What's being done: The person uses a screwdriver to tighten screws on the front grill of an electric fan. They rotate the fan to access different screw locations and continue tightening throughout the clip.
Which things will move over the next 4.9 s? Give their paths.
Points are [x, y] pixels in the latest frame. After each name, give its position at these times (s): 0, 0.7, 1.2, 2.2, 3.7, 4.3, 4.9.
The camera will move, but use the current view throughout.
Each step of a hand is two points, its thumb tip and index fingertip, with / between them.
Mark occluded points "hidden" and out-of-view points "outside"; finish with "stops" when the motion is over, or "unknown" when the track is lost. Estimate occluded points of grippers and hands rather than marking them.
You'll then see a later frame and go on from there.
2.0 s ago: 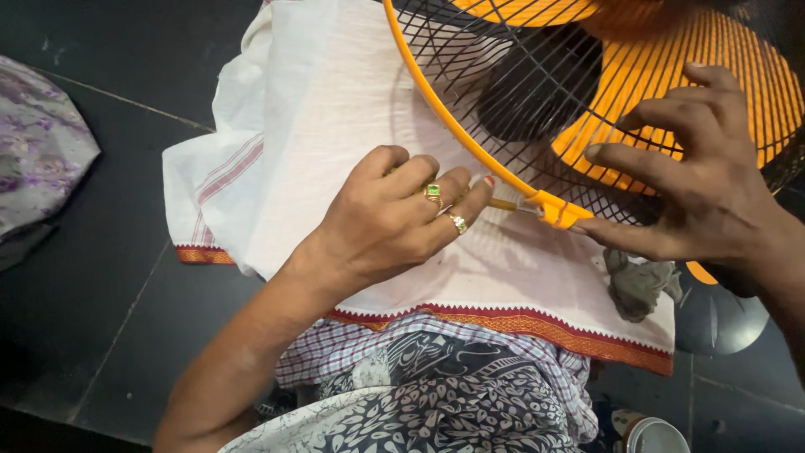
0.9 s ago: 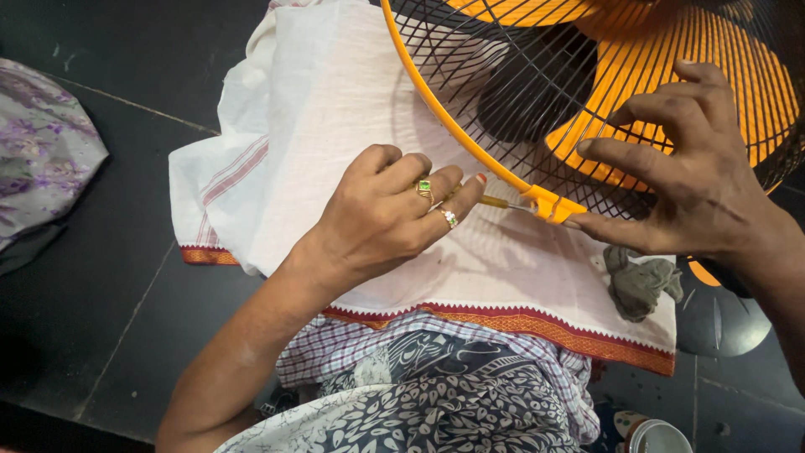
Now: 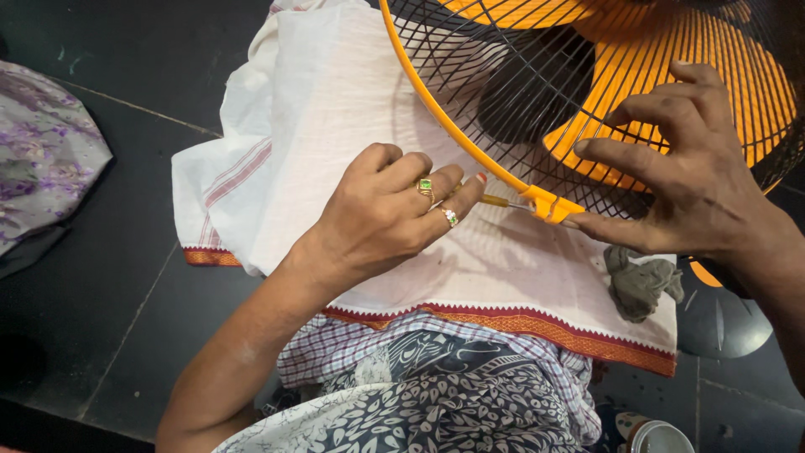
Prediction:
orange fan head with black wire grill: [597, 82] [598, 79] [598, 77] [602, 72] [614, 67] stops
yellow-handled screwdriver: [459, 194] [455, 200] [449, 185] [441, 191] [435, 179] [427, 182] [420, 166]
left hand: [455, 198]/[473, 180] [452, 202]/[492, 183] [450, 198]/[482, 167] [451, 211]/[462, 191] [466, 203]/[464, 203] [482, 218]/[497, 199] [488, 208]/[487, 203]
right hand: [586, 225]/[589, 154] [583, 224]/[589, 152] [582, 219]/[587, 150] [577, 219]/[582, 150] [570, 223]/[576, 153] [566, 227]/[567, 160] [562, 227]/[564, 159]

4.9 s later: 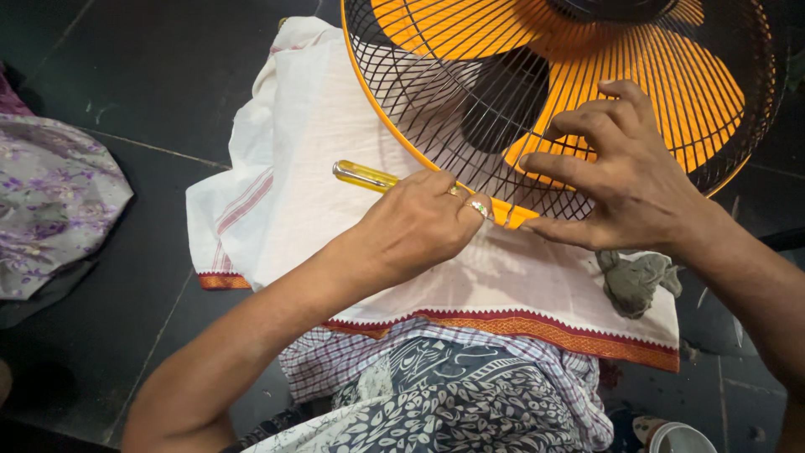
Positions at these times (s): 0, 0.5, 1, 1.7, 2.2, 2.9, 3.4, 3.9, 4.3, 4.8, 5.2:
orange fan head with black wire grill: [557, 82] [558, 81] [559, 80] [563, 81] [552, 80] [550, 48] [552, 43] [540, 47] [542, 43] [530, 47] [537, 45]
yellow-handled screwdriver: [398, 187] [396, 200] [405, 193] [367, 219] [371, 125] [377, 4] [404, 23] [413, 38] [413, 35] [424, 44] [427, 56]
left hand: [464, 221]/[462, 216] [477, 229]/[473, 223] [476, 227]/[471, 226] [446, 201]/[460, 186] unknown
right hand: [538, 232]/[529, 169] [538, 229]/[529, 168] [537, 230]/[529, 168] [533, 229]/[527, 164] [542, 237]/[533, 174] [553, 229]/[548, 171] [642, 218]/[631, 159] [623, 233]/[642, 217] [602, 227]/[645, 216] [710, 160]/[738, 144] outside

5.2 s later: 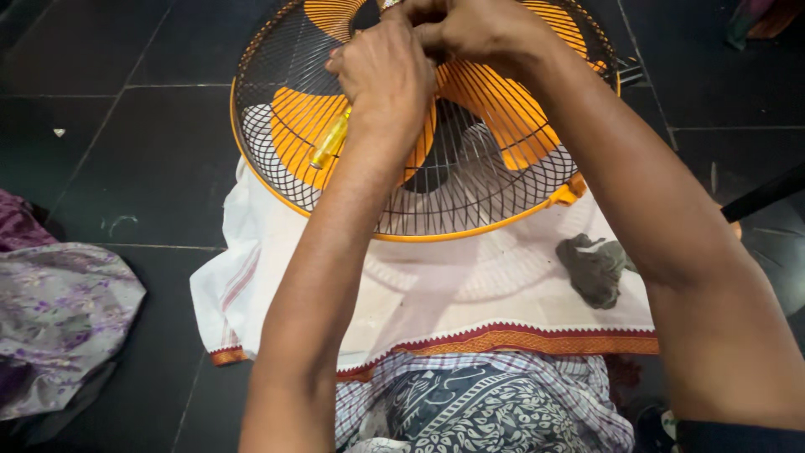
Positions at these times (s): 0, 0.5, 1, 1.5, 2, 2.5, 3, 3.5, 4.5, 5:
orange fan head with black wire grill: [425, 86] [432, 90] [433, 92] [431, 102] [413, 109] [404, 106] [402, 102] [405, 101] [407, 110] [405, 110]
yellow-handled screwdriver: [340, 127] [416, 19] [706, 99] [602, 261] [599, 247] [603, 239] [583, 271] [570, 300] [589, 251] [593, 254]
left hand: [413, 49]/[397, 22] [435, 56]/[388, 27] [460, 44]/[403, 18] [444, 60]/[417, 17] [552, 134]/[589, 82] [552, 220]/[591, 179] [561, 210]/[590, 177] [558, 204]/[587, 183] [563, 190]/[593, 169] [570, 187]/[592, 163]
right hand: [404, 47]/[394, 40] [441, 26]/[433, 10] outside [565, 227]/[598, 203] [563, 227]/[587, 205] [577, 223]/[599, 201] [576, 236]/[597, 207] [588, 268]/[574, 257] [580, 261]/[588, 234] [606, 238]/[589, 238]

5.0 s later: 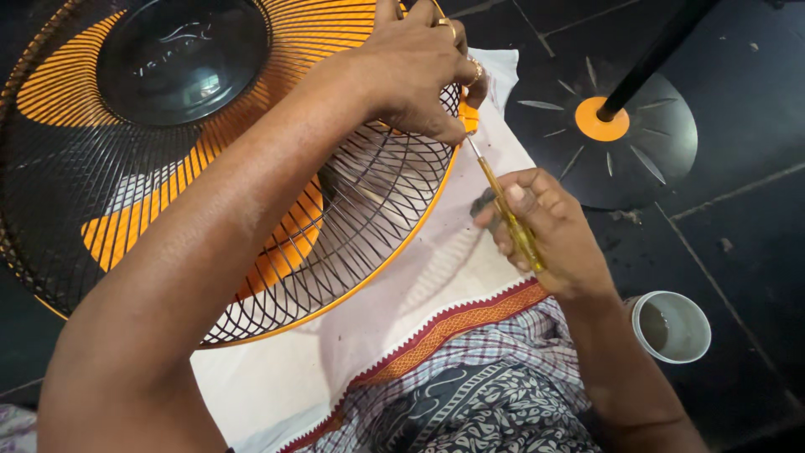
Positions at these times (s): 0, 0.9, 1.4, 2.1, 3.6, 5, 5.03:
yellow-handled screwdriver: [506, 208] [496, 200] [508, 192] [505, 192] [506, 194] [482, 195] [483, 192]
left hand: [455, 145]/[469, 107] [456, 136]/[471, 96] [457, 132]/[472, 93] [457, 133]/[474, 91] [449, 132]/[467, 89] stops
right hand: [511, 187]/[496, 190] [474, 201]/[491, 176] [494, 209]/[501, 178] [496, 201]/[503, 172] [516, 172]/[476, 176] [483, 174]/[472, 172] [476, 179]/[471, 172]

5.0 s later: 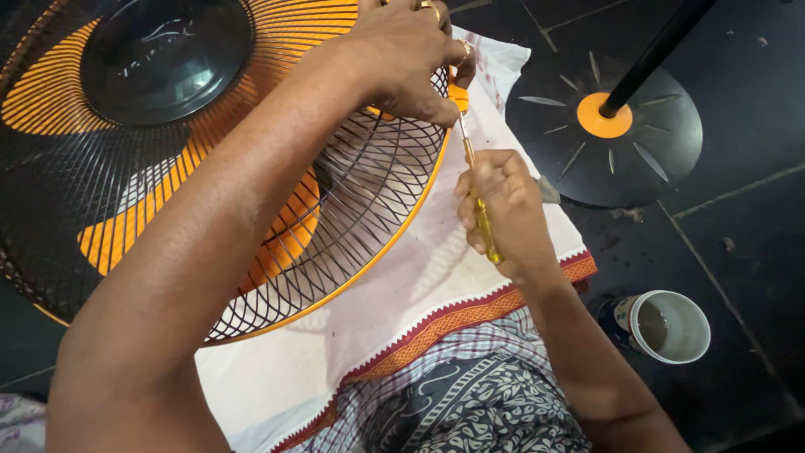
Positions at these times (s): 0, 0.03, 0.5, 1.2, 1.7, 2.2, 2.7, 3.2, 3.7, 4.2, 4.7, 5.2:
orange fan head with black wire grill: [220, 138] [220, 138] [221, 140] [221, 140] [220, 139] [221, 140] [223, 138] [229, 134] [235, 135] stops
yellow-handled screwdriver: [478, 191] [478, 188] [490, 182] [488, 176] [496, 186] [482, 195] [509, 151] [486, 125] [517, 121] [522, 135] [486, 179] [504, 206]
left hand: [444, 125]/[462, 80] [444, 125]/[462, 80] [446, 122]/[462, 79] [444, 124]/[460, 80] [443, 121]/[456, 77] [443, 123]/[458, 76] [442, 127]/[460, 83] [449, 142]/[452, 74] [443, 158]/[450, 89] [438, 155]/[453, 109] [451, 151]/[457, 113] [448, 145]/[460, 105]
right hand: [479, 170]/[468, 168] [471, 175]/[466, 168] [486, 181]/[480, 164] [470, 174]/[480, 148] [500, 156]/[466, 155] [465, 184]/[479, 161] [487, 149]/[507, 111] [464, 133]/[475, 86] [461, 146]/[487, 104] [468, 148]/[488, 114] [491, 191]/[474, 158] [508, 229]/[503, 192]

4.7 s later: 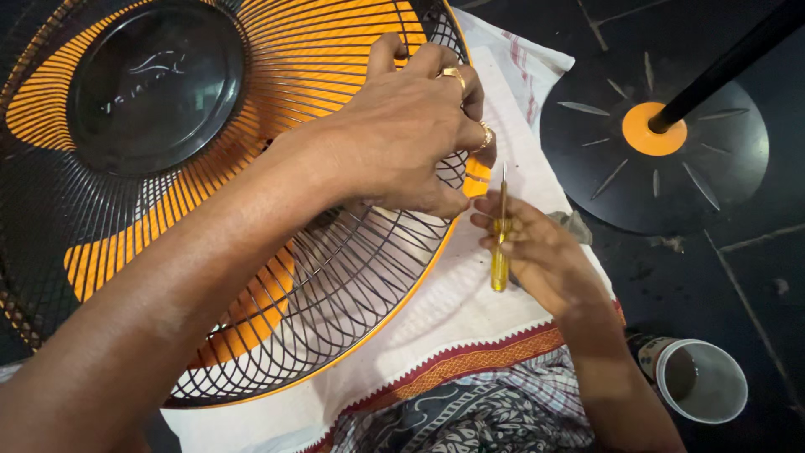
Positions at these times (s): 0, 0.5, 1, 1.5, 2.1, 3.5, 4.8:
yellow-handled screwdriver: [502, 228] [519, 268] [510, 257] [493, 254] [502, 267] [541, 260] [516, 165]
left hand: [461, 212]/[473, 167] [459, 205]/[478, 158] [456, 195]/[483, 147] [457, 187]/[482, 136] [453, 189]/[479, 137] [448, 198]/[470, 149] [454, 200]/[470, 143]
right hand: [506, 244]/[491, 202] [521, 294]/[519, 252] [505, 277]/[514, 233] [486, 269]/[501, 230] [524, 259]/[486, 241] [514, 253]/[516, 237] [490, 177]/[489, 154]

